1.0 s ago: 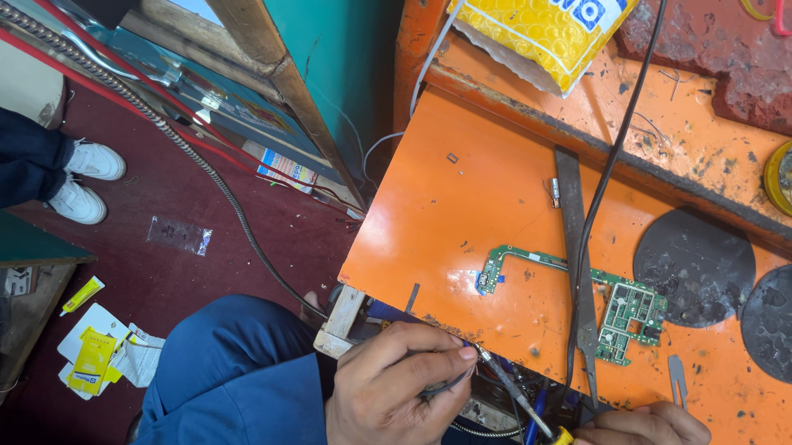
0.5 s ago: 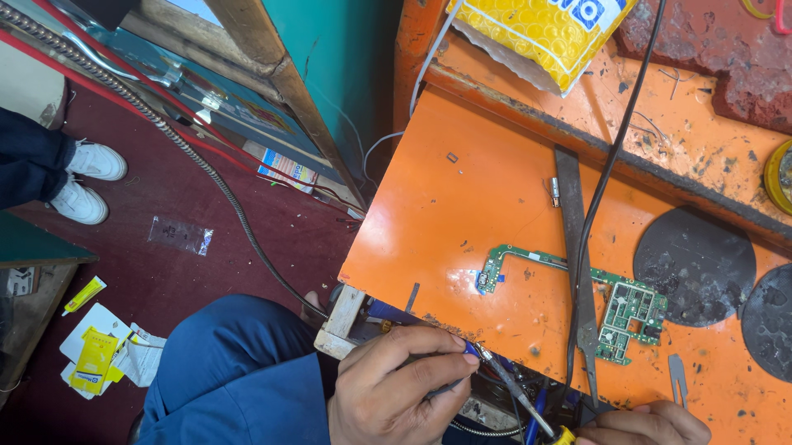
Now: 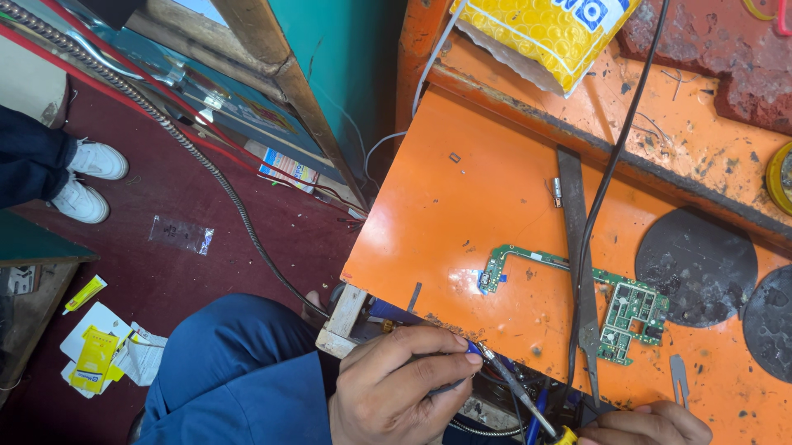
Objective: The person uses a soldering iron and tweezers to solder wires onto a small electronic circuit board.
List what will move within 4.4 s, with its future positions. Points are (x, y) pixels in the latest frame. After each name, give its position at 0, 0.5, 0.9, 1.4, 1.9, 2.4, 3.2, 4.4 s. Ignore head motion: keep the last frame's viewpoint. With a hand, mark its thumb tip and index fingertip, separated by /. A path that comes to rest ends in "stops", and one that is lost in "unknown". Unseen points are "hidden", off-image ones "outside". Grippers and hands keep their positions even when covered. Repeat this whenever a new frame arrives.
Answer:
yellow-handled soldering iron: (536, 412) (542, 412) (537, 414) (535, 415) (536, 417) (539, 416) (504, 394) (534, 410)
left hand: (470, 367)/(468, 361) (472, 368)/(468, 359) (472, 368)/(468, 358) (472, 368)/(461, 365) (471, 372)/(453, 366) (470, 371)/(453, 365) (469, 378)/(454, 368) (472, 365)/(463, 357)
right hand: (610, 431)/(588, 428) (616, 426)/(603, 428) (623, 422)/(609, 419) (614, 433)/(599, 433) (615, 436)/(598, 434) (616, 432)/(599, 426) (590, 423)/(576, 420) (617, 425)/(600, 416)

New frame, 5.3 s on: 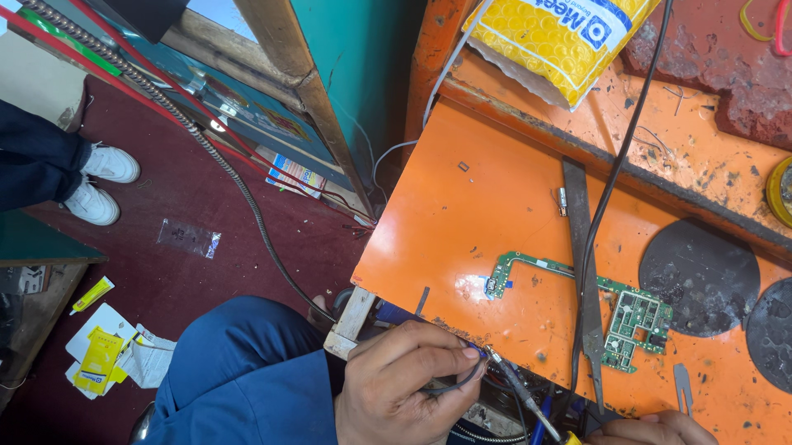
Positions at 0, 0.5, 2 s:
yellow-handled soldering iron: (542, 418) (563, 418) (571, 419)
dark metal tweezers: (448, 388) (448, 388) (466, 413)
small blue circuit board: (480, 352) (483, 359) outside
left hand: (479, 367)/(466, 359) (480, 369)/(464, 362) outside/(504, 426)
right hand: (613, 431)/(605, 423) (607, 429)/(606, 422) (519, 433)/(537, 427)

